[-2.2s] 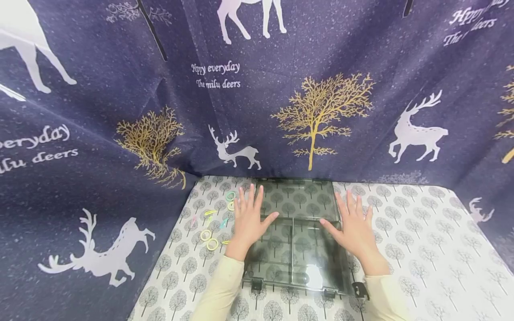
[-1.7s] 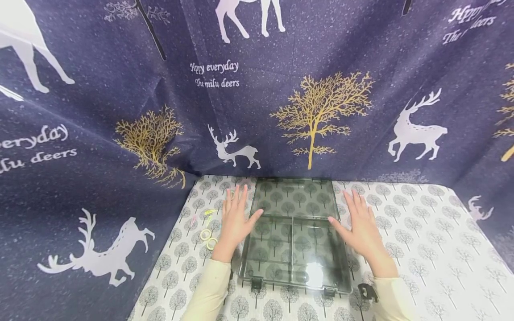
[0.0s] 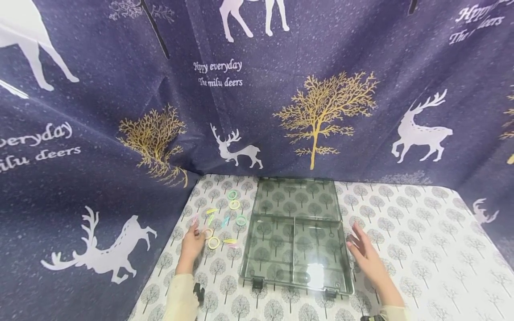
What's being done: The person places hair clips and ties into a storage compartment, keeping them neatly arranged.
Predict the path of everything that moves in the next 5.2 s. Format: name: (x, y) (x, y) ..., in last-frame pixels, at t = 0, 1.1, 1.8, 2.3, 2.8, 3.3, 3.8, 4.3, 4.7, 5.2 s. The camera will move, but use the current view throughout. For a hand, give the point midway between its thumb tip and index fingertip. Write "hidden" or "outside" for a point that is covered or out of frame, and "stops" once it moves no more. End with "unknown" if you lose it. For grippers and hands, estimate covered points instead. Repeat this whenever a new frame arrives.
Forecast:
pale peach hair tie: (209, 233) (209, 233) (210, 226) (225, 213) (244, 206) (268, 208) (282, 214) (287, 224) (287, 225) (287, 228)
left hand: (198, 228) (202, 235) (202, 227) (218, 213) (239, 205) (262, 208) (277, 215) (283, 225) stops
right hand: (351, 233) (345, 242) stops

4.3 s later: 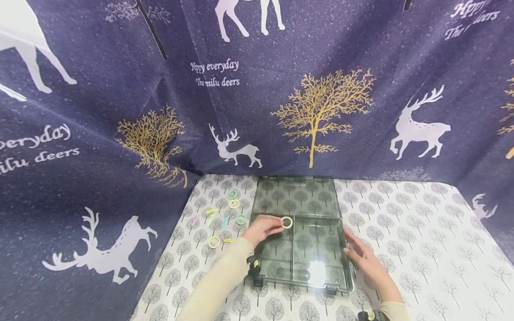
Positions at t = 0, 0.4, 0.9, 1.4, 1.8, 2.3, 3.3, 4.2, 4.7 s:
left hand: (283, 224) (283, 225) (284, 226) (282, 228) (275, 223) (249, 205) (236, 213) (238, 223) (234, 216)

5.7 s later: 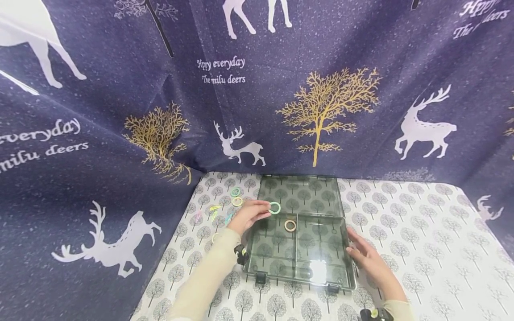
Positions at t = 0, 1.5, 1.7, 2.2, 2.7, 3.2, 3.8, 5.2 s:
mint green hair tie: (275, 208) hidden (286, 224) stops

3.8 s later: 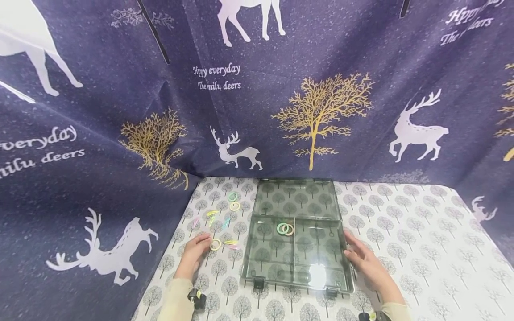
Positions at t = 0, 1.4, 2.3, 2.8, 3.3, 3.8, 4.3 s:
pale yellow hair tie: (215, 244) (219, 246) (229, 227) (240, 219) (255, 215) (271, 221) (277, 224)
left hand: (208, 238) (214, 245) (224, 225) (235, 218) (250, 215) (266, 220) (273, 225)

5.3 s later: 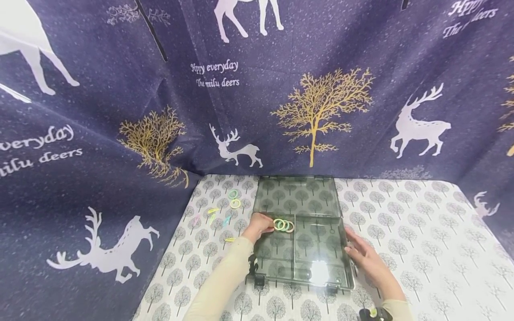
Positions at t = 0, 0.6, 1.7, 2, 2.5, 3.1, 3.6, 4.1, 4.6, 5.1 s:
pale yellow hair tie: (235, 203) (235, 203) (235, 203) (235, 203) (235, 204) (238, 204) (239, 206) (247, 200) (262, 202) (273, 216)
left hand: (274, 225) (270, 219) (232, 197) (229, 199) (230, 205) (233, 208) (235, 206) (242, 199) (259, 202) (268, 215)

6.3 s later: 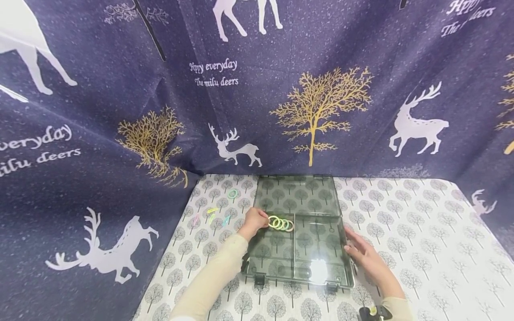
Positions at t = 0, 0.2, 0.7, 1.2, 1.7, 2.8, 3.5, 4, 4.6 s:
left hand: (268, 222) (267, 222) (266, 224) (266, 222) (260, 208) (225, 193) (228, 196) (228, 195) (234, 193)

